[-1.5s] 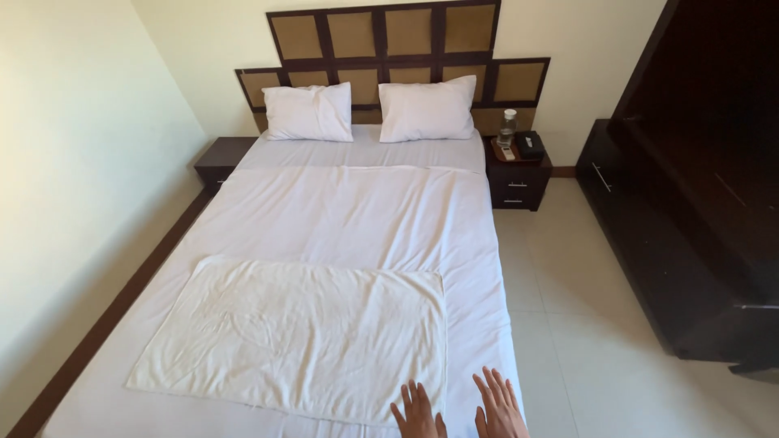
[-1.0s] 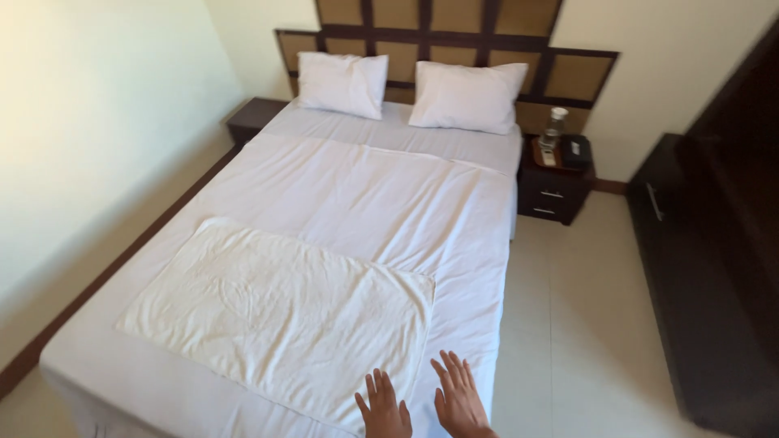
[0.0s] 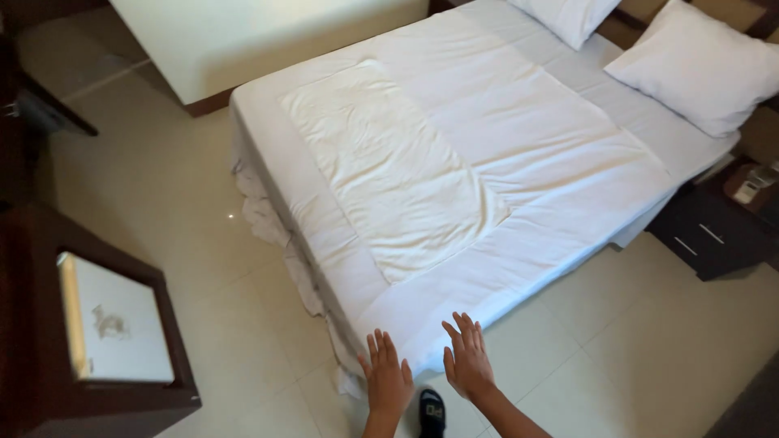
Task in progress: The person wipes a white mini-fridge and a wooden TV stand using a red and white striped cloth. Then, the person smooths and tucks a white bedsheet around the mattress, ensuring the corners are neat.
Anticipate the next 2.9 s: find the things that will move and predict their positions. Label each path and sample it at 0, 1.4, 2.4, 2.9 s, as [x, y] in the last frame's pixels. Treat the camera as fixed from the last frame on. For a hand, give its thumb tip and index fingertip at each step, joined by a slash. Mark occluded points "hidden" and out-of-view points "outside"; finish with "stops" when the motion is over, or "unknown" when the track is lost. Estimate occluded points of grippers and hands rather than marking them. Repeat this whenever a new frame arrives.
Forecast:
left hand: [405, 364]/[383, 337] [490, 318]/[464, 295] [420, 422]/outside [357, 401]/[334, 407]
right hand: [448, 351]/[447, 325] [556, 302]/[554, 279] [453, 397]/[432, 391] [391, 396]/[372, 382]

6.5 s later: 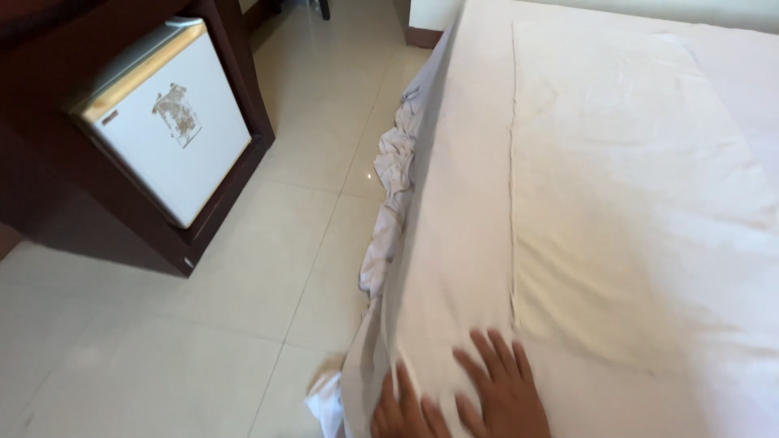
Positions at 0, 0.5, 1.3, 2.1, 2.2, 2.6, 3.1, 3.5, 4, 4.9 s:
white bedsheet: [718, 316] outside [759, 434] outside outside outside outside outside stops
left hand: [428, 390]/[399, 356] [431, 318]/[396, 290] [427, 333]/[385, 317] [417, 337]/[386, 316] [416, 338]/[385, 317] [441, 391]/[446, 350] [465, 376]/[462, 339] [547, 435]/[558, 386] [541, 430]/[559, 389] [541, 429]/[559, 394]
right hand: [461, 387]/[461, 348] [461, 322]/[462, 285] [458, 341]/[462, 299] outside/[444, 350] outside/[448, 357] outside/[604, 414] outside/[636, 397] outside/[632, 401] outside/[625, 403] outside/[613, 407]

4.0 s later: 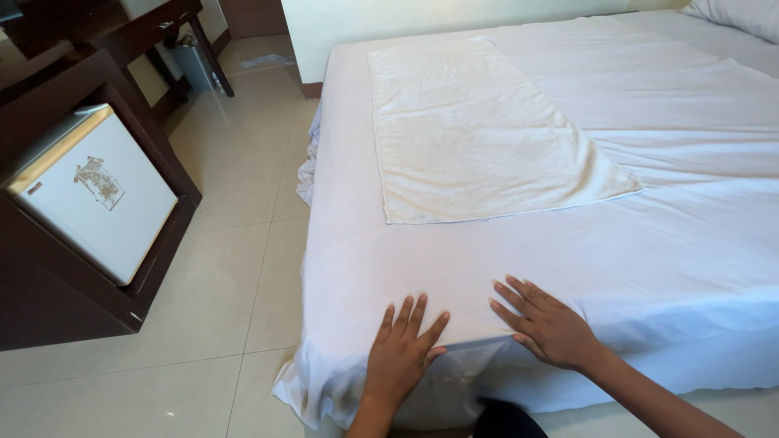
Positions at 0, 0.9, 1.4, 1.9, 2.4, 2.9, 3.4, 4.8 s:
white bedsheet: [596, 231] [595, 233] [593, 223] [587, 227] [588, 234] [583, 237] [583, 239] [557, 256]
left hand: [447, 352]/[445, 311] [443, 348]/[445, 315] [440, 349]/[445, 321] [487, 361]/[480, 313] [499, 351]/[505, 321] [494, 348]/[500, 328] [494, 359]/[500, 340] [352, 316]/[309, 304]
right hand: [508, 338]/[492, 301] [507, 338]/[489, 309] [508, 342]/[491, 315] [577, 341]/[568, 292] [620, 328]/[599, 305] [612, 331]/[596, 314] [621, 341]/[607, 327] [432, 360]/[412, 336]

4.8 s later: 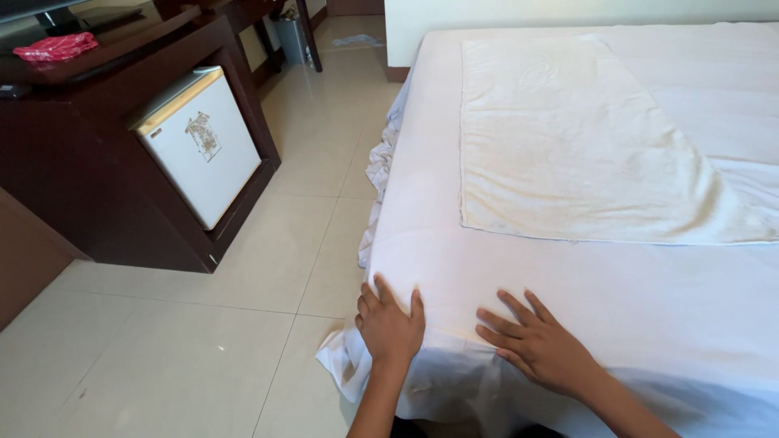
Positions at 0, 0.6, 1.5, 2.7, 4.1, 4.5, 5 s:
white bedsheet: [657, 274] [645, 272] [638, 275] [632, 274] [660, 278] [650, 273] [659, 277]
left hand: [418, 295]/[376, 277] [412, 301]/[367, 286] [373, 294]/[369, 286] [409, 337]/[404, 328] [416, 347]/[418, 329] [410, 348]/[409, 333] [411, 349]/[408, 341]
right hand: [496, 354]/[477, 327] [494, 357]/[473, 334] [477, 335]/[478, 328] [482, 341]/[486, 337] [495, 344]/[501, 340] [503, 358]/[516, 352] [511, 360]/[520, 360]

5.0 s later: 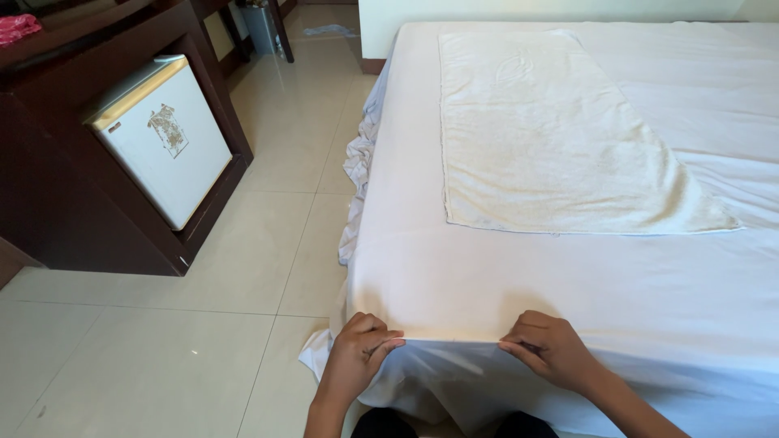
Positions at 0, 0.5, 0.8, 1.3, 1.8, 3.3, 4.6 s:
white bedsheet: [645, 262] [643, 261] [641, 259] [637, 253] [673, 245] [667, 247] [653, 240]
left hand: [403, 344]/[399, 335] [402, 348]/[400, 347] [402, 352]/[398, 350] [462, 354]/[460, 330] [499, 348]/[508, 321] [533, 350]/[545, 326] [522, 362]/[522, 349]
right hand: [503, 349]/[511, 349] [502, 353]/[510, 353] [506, 360]/[511, 356] [552, 367]/[546, 342] [609, 340]/[600, 322] [669, 354]/[668, 340] [653, 369]/[650, 352]

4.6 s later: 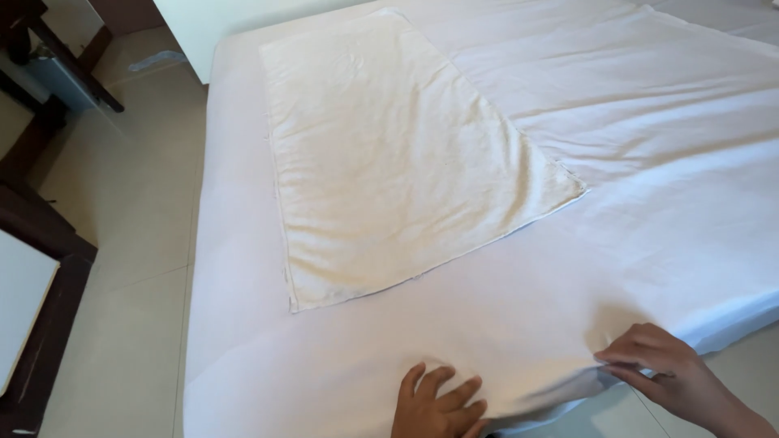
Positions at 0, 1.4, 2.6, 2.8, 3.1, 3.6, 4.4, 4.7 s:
white bedsheet: [566, 231] [623, 219] [632, 240] [644, 235] [653, 222] [625, 206] [638, 216] [639, 210]
left hand: [480, 425]/[476, 407] [529, 374]/[527, 357] [518, 395]/[510, 385] [521, 418]/[517, 408] [550, 413]/[542, 394] [594, 378]/[596, 354] [597, 369]/[598, 358] [592, 362]/[596, 353]
right hand: [611, 373]/[602, 355] [608, 340]/[604, 335] [615, 367]/[618, 363] [619, 386]/[621, 381] [654, 372]/[645, 352] [690, 334]/[678, 313] [700, 320]/[696, 315] [689, 330]/[689, 325]

